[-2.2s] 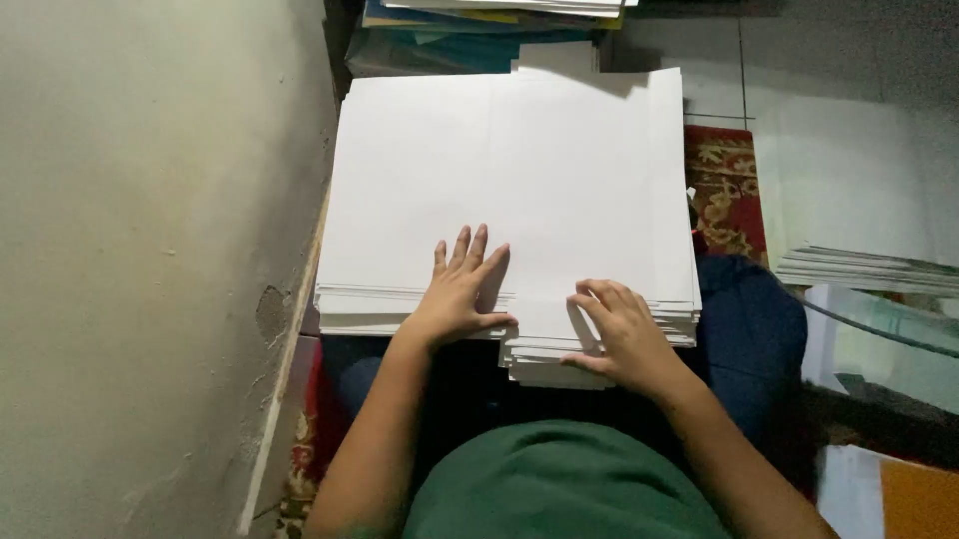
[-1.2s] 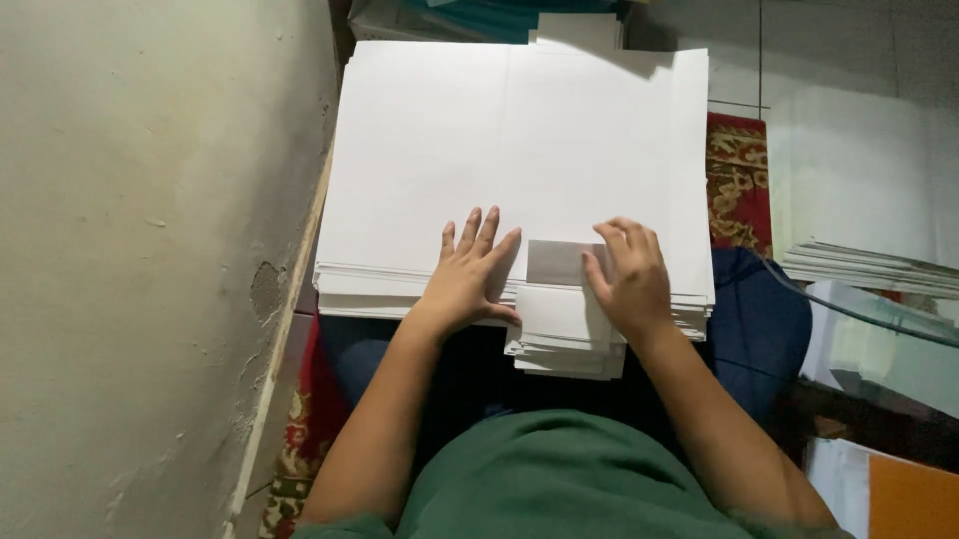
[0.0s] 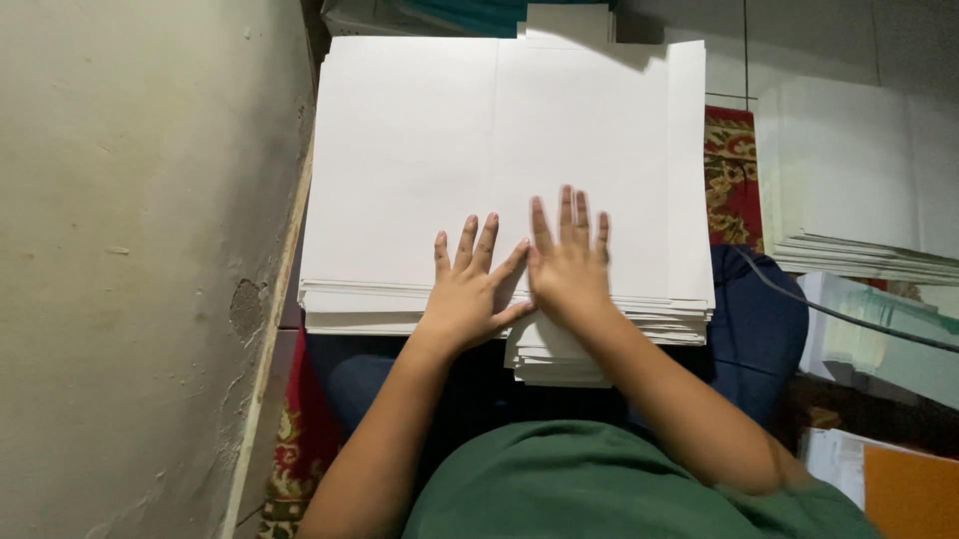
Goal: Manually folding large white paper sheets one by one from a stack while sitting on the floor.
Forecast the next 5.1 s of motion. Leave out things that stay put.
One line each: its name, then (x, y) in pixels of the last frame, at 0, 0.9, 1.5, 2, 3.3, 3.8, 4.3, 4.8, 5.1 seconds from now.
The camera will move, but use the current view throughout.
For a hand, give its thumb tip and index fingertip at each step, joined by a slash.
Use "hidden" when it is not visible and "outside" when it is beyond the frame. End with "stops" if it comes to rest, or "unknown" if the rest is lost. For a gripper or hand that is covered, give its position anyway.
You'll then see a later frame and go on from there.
large white paper folder sheet: (506, 165) (507, 167) (518, 172) (523, 158) (424, 210) stops
left hand: (533, 309)/(525, 245) (531, 296)/(519, 242) (559, 288)/(572, 242) (549, 236)/(558, 244) (593, 341)/(594, 274) (582, 334)/(598, 304) (572, 321)/(594, 284) (570, 310)/(588, 275) (568, 317)/(587, 277)
right hand: (528, 249)/(532, 199) (572, 249)/(590, 197) (667, 262)/(688, 231) (692, 288)/(716, 237) (596, 238)/(588, 193) (583, 214)/(591, 173) (580, 238)/(592, 193) (573, 118)/(588, 75) (575, 147)/(590, 102)

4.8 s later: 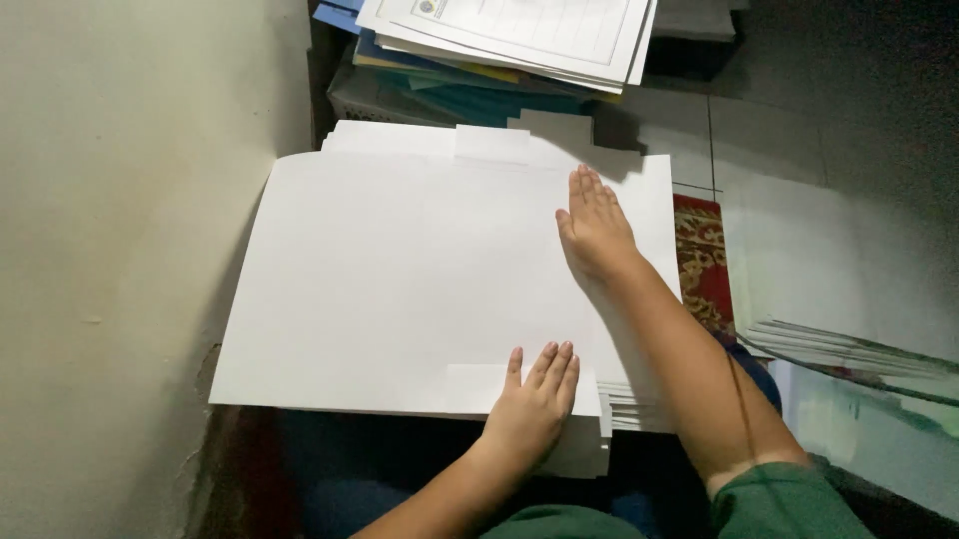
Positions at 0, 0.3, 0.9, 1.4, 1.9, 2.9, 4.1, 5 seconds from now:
large white paper folder sheet: (411, 281) (415, 285) (468, 307) (535, 286) (511, 279) (521, 280) (515, 286) (506, 283)
left hand: (557, 394)/(575, 359) (554, 400)/(573, 360) (568, 452)/(611, 444) (377, 245)/(376, 252) (429, 245)/(381, 217) (477, 262)/(431, 222) (426, 314)/(387, 282) (447, 188)/(414, 159)
right hand: (562, 211)/(576, 173) (564, 237)/(579, 197) (675, 268)/(651, 248) (687, 244)/(670, 255) (589, 283)/(610, 254) (593, 278)/(616, 237) (595, 297)/(621, 257) (558, 179)/(581, 155)

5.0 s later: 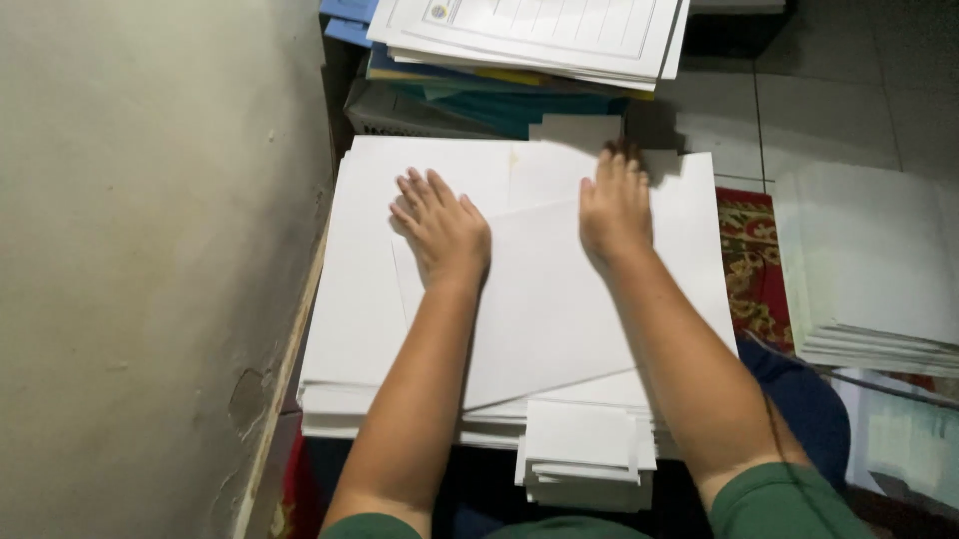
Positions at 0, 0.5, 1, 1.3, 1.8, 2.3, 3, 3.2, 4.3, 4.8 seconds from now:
large white paper folder sheet: (532, 296) (551, 361) (538, 322) (524, 309) (547, 338) (550, 401) (485, 455) (543, 420) (523, 83) (523, 83)
left hand: (465, 202)/(430, 174) (507, 352)/(478, 306) (500, 269)/(471, 228) (460, 226)/(446, 193) (466, 340)/(450, 295) (505, 424)/(470, 360) (460, 411)/(487, 381) (509, 380)/(501, 424) (526, 359)/(512, 310) (524, 455)/(516, 333)
right hand: (583, 183)/(607, 155) (613, 317)/(645, 276) (540, 267)/(560, 223) (551, 196)/(573, 158) (643, 329)/(675, 290) (677, 324)/(685, 300) (639, 443)/(633, 380) (647, 406)/(648, 362) (605, 398)/(601, 370) (570, 477)/(575, 413)

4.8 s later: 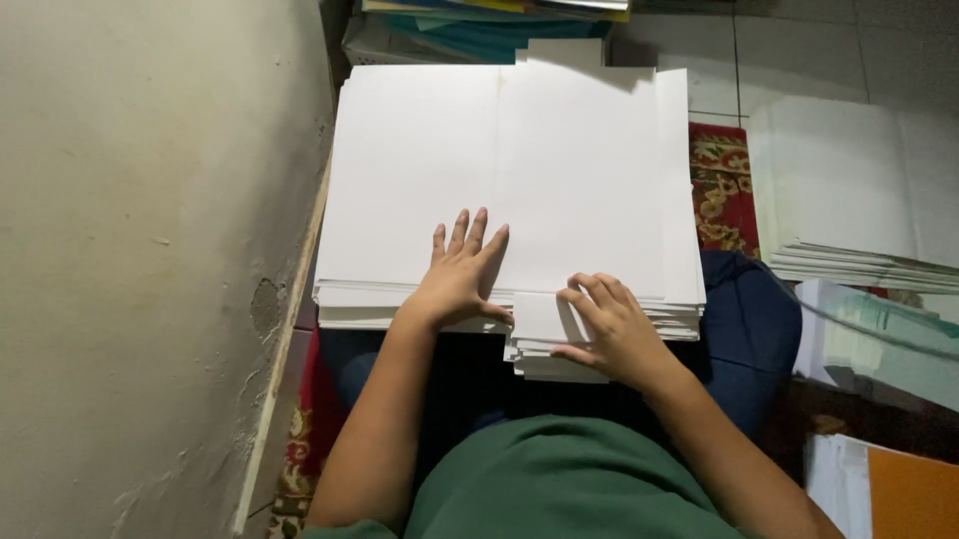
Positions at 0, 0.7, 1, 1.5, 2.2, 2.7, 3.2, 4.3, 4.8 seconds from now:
large white paper folder sheet: (509, 180) (509, 180) (504, 177) (503, 179) (538, 181) (456, 187) (467, 217) (468, 220) (472, 225)
left hand: (513, 331)/(506, 229) (536, 300)/(506, 227) (537, 297)/(506, 225) (534, 291)/(505, 235) (411, 227)/(480, 207) (495, 266)/(510, 293) (589, 317)/(579, 330) (515, 189)/(504, 152) (511, 188)/(503, 149)
right hand: (554, 350)/(557, 295) (632, 275)/(669, 248) (641, 255)/(670, 235) (677, 247)/(693, 211) (584, 239)/(572, 196) (520, 301)/(510, 236) (551, 342)/(540, 311) (539, 244)/(542, 203) (505, 137)/(511, 102)

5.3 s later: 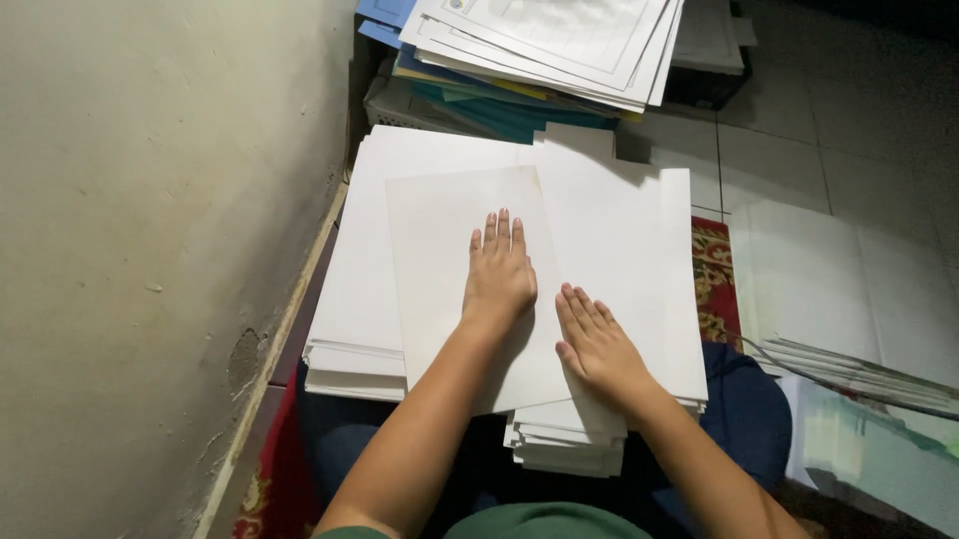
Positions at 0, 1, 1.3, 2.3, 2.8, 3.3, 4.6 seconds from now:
left hand: (520, 261)/(517, 223) (520, 261)/(519, 222) (535, 203)/(540, 167) (526, 246)/(522, 210) (535, 248)/(527, 209) (550, 191)/(534, 159) (516, 254)/(507, 208)
right hand: (556, 345)/(556, 300) (551, 305)/(556, 263) (554, 313)/(558, 275) (524, 191)/(526, 160) (564, 352)/(565, 308) (567, 366)/(566, 321) (561, 390)/(577, 353)

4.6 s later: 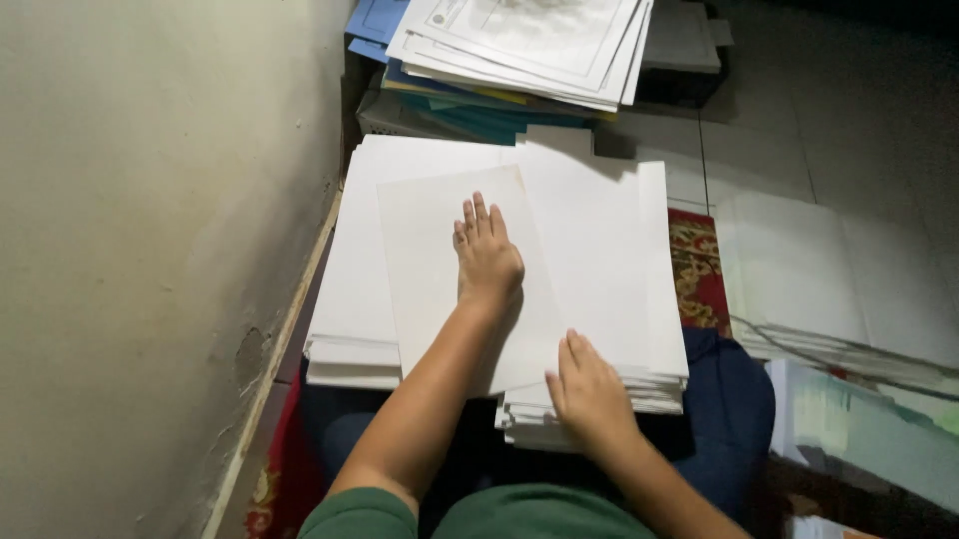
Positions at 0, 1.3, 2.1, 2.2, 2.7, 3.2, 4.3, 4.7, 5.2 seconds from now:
large white paper folder sheet: (470, 281) (510, 13) (505, 47) stops
large white paper folder sheet: (599, 255) (599, 255) (599, 255) (599, 255) (599, 255) (502, 251) (470, 271) (490, 283) (483, 271)
left hand: (502, 249)/(491, 206) (491, 276)/(475, 240) (476, 276)/(464, 247) (482, 278)/(474, 251) (485, 282)/(480, 257) (486, 281)/(480, 256) (385, 266)/(392, 273) (436, 295)/(391, 241) (534, 232)/(533, 203)
right hand: (549, 375)/(564, 340) (532, 95)/(515, 65) (469, 461)/(464, 457) (522, 346)/(527, 340) (633, 330)/(675, 299) (642, 307)/(669, 289) (541, 329)/(545, 299) (541, 326)/(554, 289) (529, 311)/(545, 273)

